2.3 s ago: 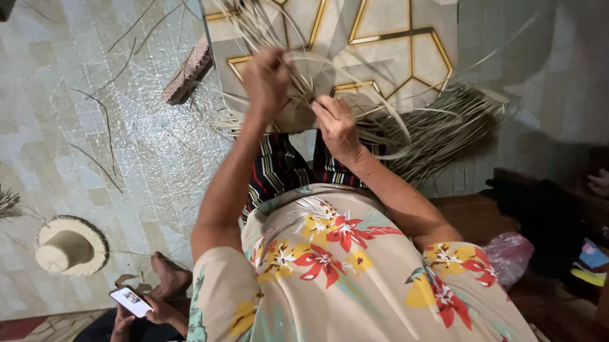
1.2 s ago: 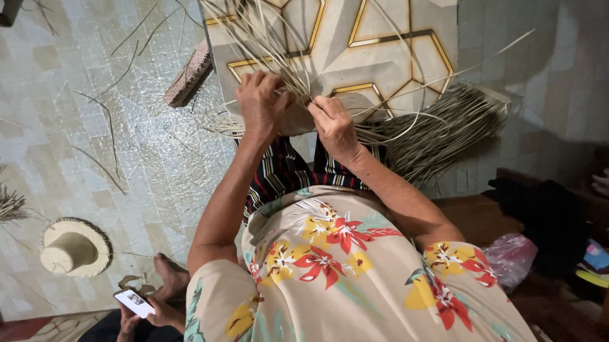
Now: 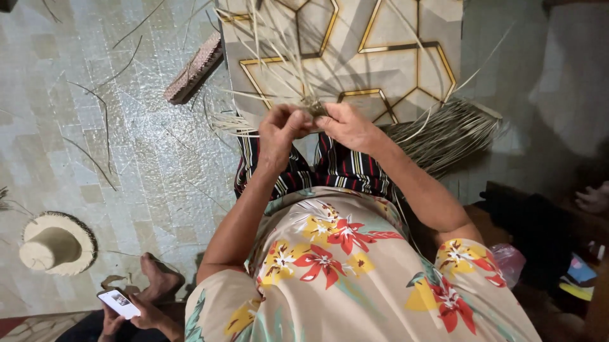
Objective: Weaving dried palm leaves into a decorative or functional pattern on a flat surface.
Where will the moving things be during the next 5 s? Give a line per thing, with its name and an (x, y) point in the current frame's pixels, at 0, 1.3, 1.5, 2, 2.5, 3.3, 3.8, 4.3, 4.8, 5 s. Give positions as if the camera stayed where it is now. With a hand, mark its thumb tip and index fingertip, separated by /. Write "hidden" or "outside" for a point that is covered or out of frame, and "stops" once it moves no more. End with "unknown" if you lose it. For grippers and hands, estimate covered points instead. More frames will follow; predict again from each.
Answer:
partly woven bunch of palm leaf strips: (308, 95) (317, 83) (314, 79) (310, 78) (310, 81) (315, 81) (322, 87) (317, 73) (324, 100) (324, 100)
single dried palm leaf strip: hidden hidden hidden hidden hidden hidden (365, 12) (324, 79) (308, 96) (297, 94)
left hand: (302, 110)/(299, 111) (314, 92)/(315, 91) (323, 92)/(314, 94) (322, 91)/(314, 91) (322, 89)/(315, 93) (319, 89)/(313, 92) (353, 120)/(348, 100) (294, 90)/(331, 89) (290, 74)/(292, 78) (255, 56)/(256, 60)
right hand: (314, 116)/(325, 128) (326, 112)/(340, 116) (326, 111)/(339, 115) (325, 105)/(332, 114) (410, 135)/(406, 149) outside (379, 0)/(377, 9) (313, 126)/(323, 128) (338, 132)/(338, 131) (348, 132)/(348, 132)

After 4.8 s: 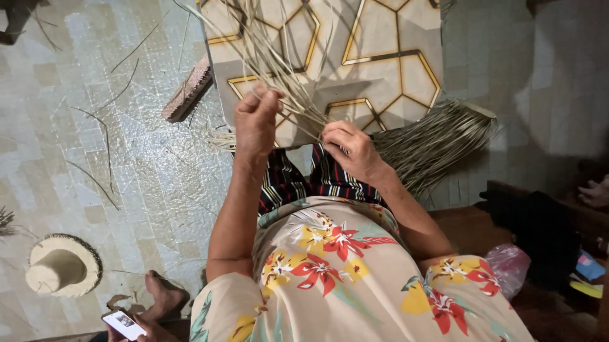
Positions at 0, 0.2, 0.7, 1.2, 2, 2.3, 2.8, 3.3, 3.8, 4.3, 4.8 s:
single dried palm leaf strip: (291, 110) (281, 109) (260, 111) (261, 118) (328, 127) (334, 137) (320, 130) (323, 130) (322, 117) hidden hidden
left hand: (272, 91)/(275, 94) (237, 76)/(238, 80) (164, 44)/(165, 45) (160, 44)/(158, 42) (328, 136)/(329, 133) (333, 144)/(328, 142) (281, 121)/(277, 120) (316, 134)/(320, 129) (286, 126)/(284, 132) (275, 117)/(276, 118) (305, 122)/(304, 124)
right hand: (324, 143)/(324, 142) (334, 142)/(334, 142) (389, 184)/(389, 180) (418, 204)/(413, 201) (335, 128)/(350, 115) (335, 142)/(335, 137) (362, 148)/(361, 147) (327, 141)/(324, 141) (374, 106)/(374, 106) (437, 102)/(434, 98) (328, 134)/(330, 127)

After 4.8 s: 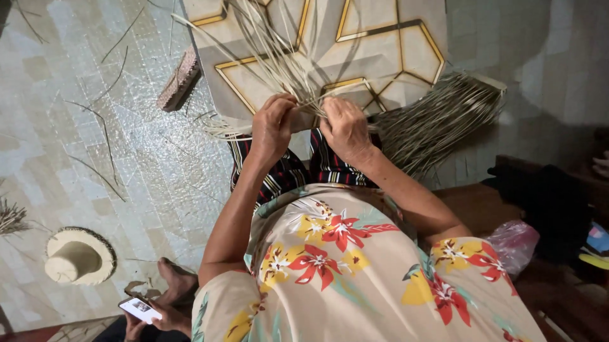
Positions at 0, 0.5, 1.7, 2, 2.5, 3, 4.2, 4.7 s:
partly woven bunch of palm leaf strips: (301, 93) (293, 97) (287, 97) stops
left hand: (297, 107)/(296, 109) (284, 108)/(285, 107) (290, 111)/(292, 109) (291, 112)/(292, 110) (291, 111)/(294, 110) (292, 112)/(292, 110) (294, 111)/(292, 114) (291, 106)/(291, 109)
right hand: (323, 118)/(325, 110) (312, 115)/(307, 115) (303, 122)/(309, 120) (302, 119)/(305, 115) (301, 107)/(292, 105) (302, 106)/(299, 110) (297, 124)/(301, 122) (292, 123)/(295, 117)

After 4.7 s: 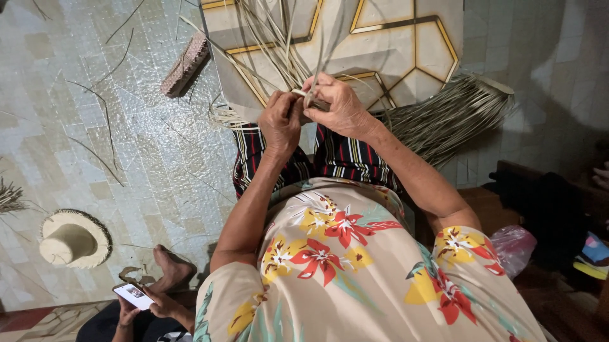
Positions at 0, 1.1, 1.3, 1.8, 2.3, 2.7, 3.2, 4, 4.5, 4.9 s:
right hand: (302, 113)/(305, 106) (311, 106)/(314, 103) (313, 116)/(316, 112) (310, 99)/(300, 95) (303, 90)/(322, 94) (303, 91)/(301, 88) (303, 112)/(306, 109) (311, 104)/(329, 104) (315, 108)/(324, 112) (309, 110)/(308, 106)

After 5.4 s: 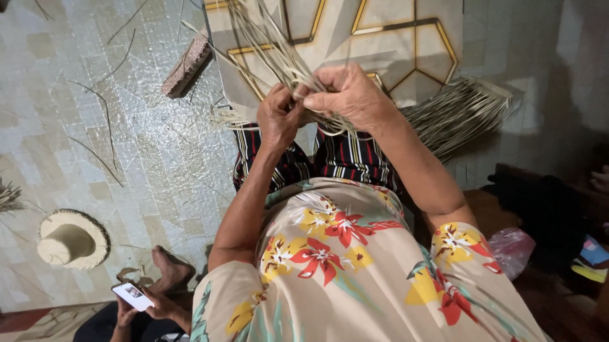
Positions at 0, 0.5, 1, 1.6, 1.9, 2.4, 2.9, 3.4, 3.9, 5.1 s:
left hand: (307, 93)/(301, 103) (303, 98)/(294, 106) (304, 98)/(299, 104) (298, 94)/(298, 102) (305, 94)/(299, 102) (304, 97)/(294, 103) (306, 96)/(297, 104) (299, 90)/(295, 101) (297, 94)/(293, 100) (296, 83)/(298, 84)
right hand: (299, 105)/(302, 96) (308, 86)/(305, 94) (303, 87)/(301, 86) (305, 113)/(306, 105) (315, 111)/(316, 103) (313, 104)/(323, 105) (310, 97)/(309, 100) (308, 93)/(317, 91) (305, 106)/(321, 109) (313, 107)/(310, 90)

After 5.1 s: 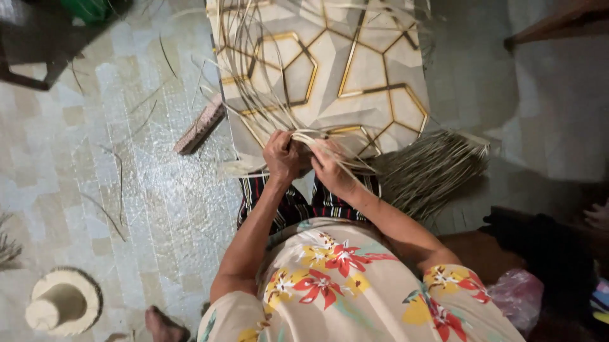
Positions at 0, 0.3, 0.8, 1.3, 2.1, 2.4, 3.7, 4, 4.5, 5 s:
partly woven bunch of palm leaf strips: (297, 133) (291, 132) (291, 139) (293, 136) (293, 136) (297, 136) (318, 156) (326, 158) (307, 148) (304, 157)
left hand: (295, 137)/(296, 137) (277, 123)/(279, 122) (193, 82)/(185, 99) (294, 141)/(290, 144) (295, 149)/(293, 146) (292, 146)/(293, 143) (292, 175)/(318, 134) (309, 175)/(330, 126) (308, 166)/(309, 113) (293, 124)/(307, 125)
right hand: (310, 155)/(307, 141) (309, 153)/(303, 148) (310, 153)/(305, 150) (312, 153)/(304, 151) (304, 153)/(299, 152) (318, 147)/(315, 148) (340, 162)/(325, 171) (364, 157)/(323, 161) (321, 165)/(325, 170) (322, 181)/(319, 195)

